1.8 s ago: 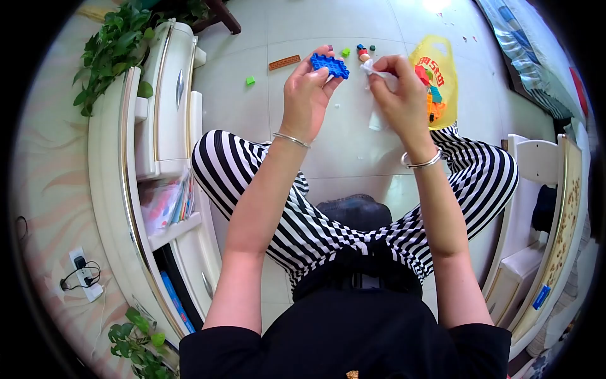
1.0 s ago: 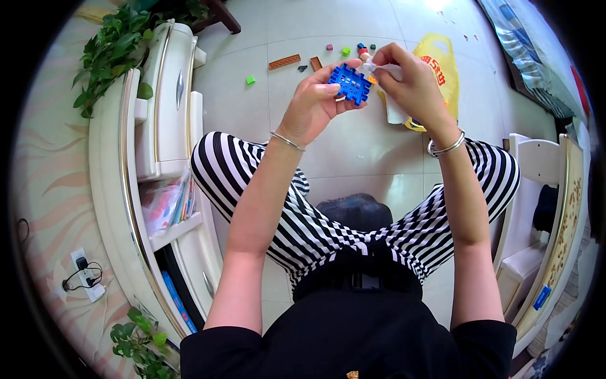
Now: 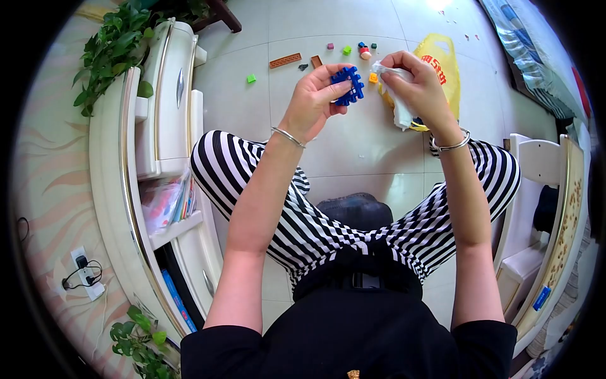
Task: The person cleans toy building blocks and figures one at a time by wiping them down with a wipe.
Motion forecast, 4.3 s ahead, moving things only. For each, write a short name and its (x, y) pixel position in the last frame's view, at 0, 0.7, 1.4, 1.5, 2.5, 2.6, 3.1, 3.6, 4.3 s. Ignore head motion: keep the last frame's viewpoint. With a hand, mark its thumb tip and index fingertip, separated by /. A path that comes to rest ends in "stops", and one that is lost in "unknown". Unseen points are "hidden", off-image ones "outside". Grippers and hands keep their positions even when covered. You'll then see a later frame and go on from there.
white wet wipe: (397, 98) (422, 116) (443, 122) (433, 115) (372, 88) (370, 87) (377, 65) (416, 90) (421, 93)
blue square waffle block: (347, 85) (402, 91) hidden hidden hidden hidden (426, 103) hidden hidden
yellow four-stud block: (373, 78) (373, 78) (373, 78) (373, 78) (377, 76) (375, 77) (364, 58) (392, 78) (393, 78)
left hand: (348, 85)/(351, 71) (400, 91)/(402, 80) (435, 105)/(445, 101) (424, 99)/(435, 95) (374, 78)/(377, 71) (371, 80)/(375, 73) (367, 63)/(363, 54) (391, 88)/(390, 69) (399, 86)/(400, 66)
right hand: (381, 77)/(382, 71) (428, 98)/(423, 90) (444, 107)/(442, 99) (436, 102)/(433, 94) (377, 78)/(378, 80) (376, 77)/(378, 79) (380, 49)/(376, 50) (401, 66)/(399, 62) (405, 76)/(406, 68)

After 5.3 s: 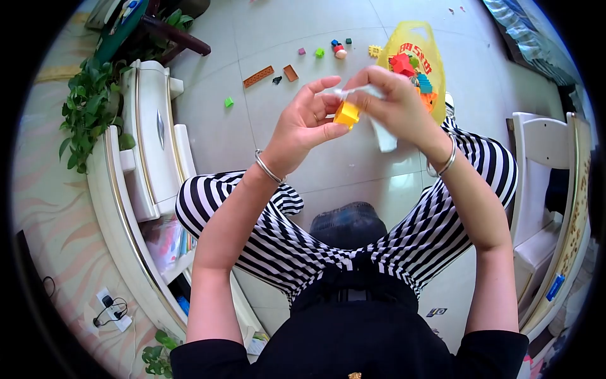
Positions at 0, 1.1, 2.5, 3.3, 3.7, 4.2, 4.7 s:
white wet wipe: (379, 121) (376, 117) (365, 109) (378, 122) (382, 119) (379, 117) (380, 125)
yellow four-stud block: (347, 115) (333, 101) (327, 86) (333, 99) (332, 97) (339, 107) (335, 100)
left hand: (346, 127)/(342, 85) (318, 99)/(337, 86) (316, 90)/(324, 74) (339, 114)/(333, 84) (340, 115)/(335, 83) (339, 119)/(343, 91) (341, 115)/(335, 90)
right hand: (352, 94)/(354, 90) (353, 96)/(353, 91) (345, 84)/(349, 79) (353, 97)/(360, 86) (359, 94)/(364, 81) (358, 90)/(362, 82) (356, 97)/(360, 87)

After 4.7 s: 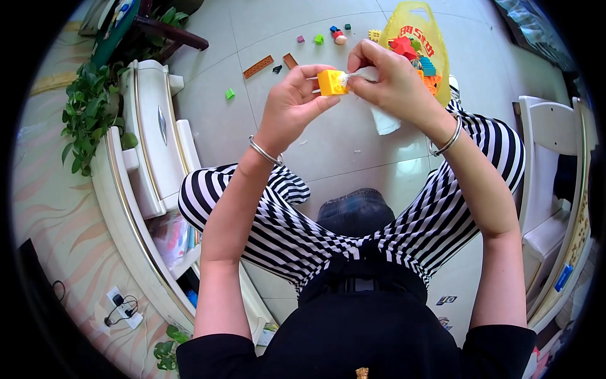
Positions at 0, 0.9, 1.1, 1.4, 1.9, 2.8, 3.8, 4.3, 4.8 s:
white wet wipe: (381, 106) (381, 104) (381, 105) (380, 108) (419, 120) (385, 100) (301, 79) (309, 91) (346, 94)
yellow four-stud block: (332, 82) (326, 74) (329, 73) (322, 68) (393, 73) (397, 61) stops
short brown rectangular block: (290, 62) (290, 62) (290, 62) (290, 62) (290, 62) (290, 62) (290, 62) (297, 67) (313, 63)
left hand: (338, 97)/(332, 73) (327, 89)/(324, 61) (330, 90)/(328, 63) (319, 76)/(324, 56) (393, 82)/(397, 63) (376, 70)/(391, 72) (287, 66)/(285, 67) (295, 70)/(300, 74) (306, 69)/(313, 60)
right hand: (354, 79)/(357, 68) (355, 76)/(359, 65) (353, 72)/(356, 64) (352, 83)/(347, 78) (413, 94)/(404, 77) (386, 80)/(383, 74) (292, 71)/(298, 62) (305, 80)/(303, 69) (334, 71)/(327, 64)

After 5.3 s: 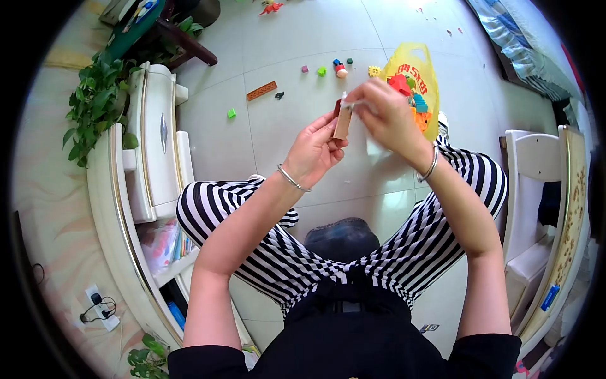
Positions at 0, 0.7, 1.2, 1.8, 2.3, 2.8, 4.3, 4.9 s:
white wet wipe: (358, 107) (371, 122) (364, 146) (371, 123) (382, 125) (334, 117) (320, 121) (338, 110)
short brown rectangular block: (342, 120) (332, 121) (324, 112) (330, 115) (340, 119) (332, 117) (321, 119) (318, 122)
left hand: (334, 123)/(341, 114) (323, 114)/(332, 110) (319, 107)/(328, 100) (324, 107)/(337, 100) (339, 125)/(352, 116) (322, 107)/(345, 105) (311, 108)/(327, 107) (313, 113)/(326, 116)
right hand: (359, 105)/(354, 99) (355, 106)/(350, 99) (344, 128)/(339, 121) (355, 98)/(352, 92) (359, 106)/(352, 102) (348, 120)/(342, 114) (334, 126)/(329, 120) (345, 110)/(342, 104)

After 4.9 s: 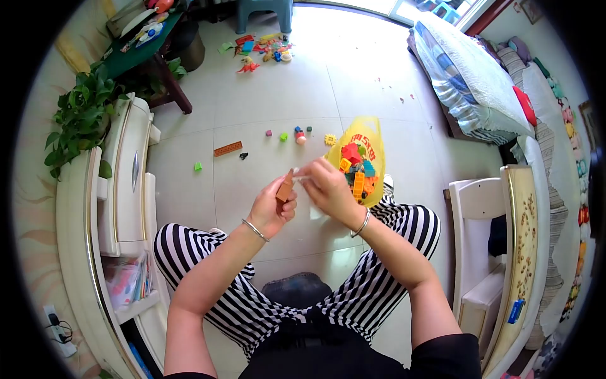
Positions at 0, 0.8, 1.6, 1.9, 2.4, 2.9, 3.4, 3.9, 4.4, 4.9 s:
white wet wipe: (303, 178) (308, 210) (289, 196) (316, 195) (319, 194) (322, 192) (342, 194) (373, 193) (344, 198) (268, 194)
short brown rectangular block: (285, 187) (279, 184) (279, 180) (291, 186) (299, 183) (295, 176) (318, 189) (359, 178) (352, 181) (343, 185)
left hand: (281, 179)/(292, 181) (273, 176)/(283, 173) (271, 179)/(282, 173) (284, 179)/(295, 172) (288, 176)/(299, 169) (298, 184)/(297, 174) (314, 184)/(320, 179) (362, 174)/(364, 174) (339, 182)/(338, 182) (261, 178)/(264, 177)
right hand: (309, 178)/(307, 174) (297, 198)/(293, 193) (294, 197)/(290, 193) (309, 176)/(305, 172) (313, 174)/(309, 169) (315, 170)/(313, 164) (333, 178)/(331, 176) (376, 177)/(372, 174) (349, 175)/(344, 177) (263, 178)/(264, 181)

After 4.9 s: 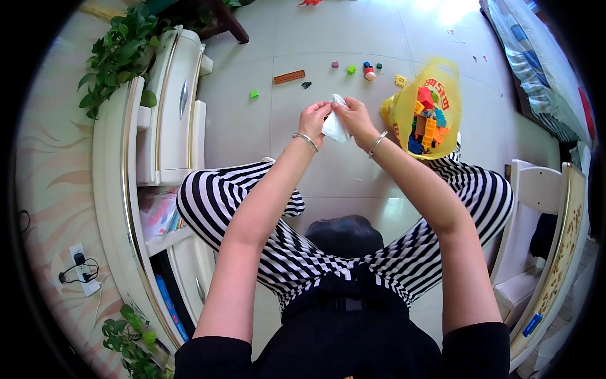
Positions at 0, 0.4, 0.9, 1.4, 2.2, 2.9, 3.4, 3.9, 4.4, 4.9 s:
white wet wipe: (335, 122) (321, 107) (326, 108) (343, 97) (393, 129) (405, 126) (402, 131) (376, 113) (386, 139) (402, 134)
small black toy piece: (306, 84) (306, 84) (313, 83) (337, 86) (370, 109) (377, 113) (375, 116) (364, 108) (368, 103) (381, 113)
left hand: (328, 103)/(332, 103) (310, 96)/(306, 93) (313, 82)/(311, 82) (332, 84)/(332, 86) (360, 111)/(362, 109) (368, 113)/(368, 102) (371, 119)/(376, 106) (360, 106)/(361, 98) (359, 104)/(367, 94) (375, 111)/(376, 100)
right hand: (331, 104)/(331, 107) (321, 93)/(321, 98) (327, 97)/(326, 101) (344, 84)/(346, 84) (389, 113)/(395, 108) (394, 99)/(393, 103) (393, 104)/(398, 100) (381, 114)/(385, 107) (378, 115)/(380, 109) (394, 104)/(393, 99)

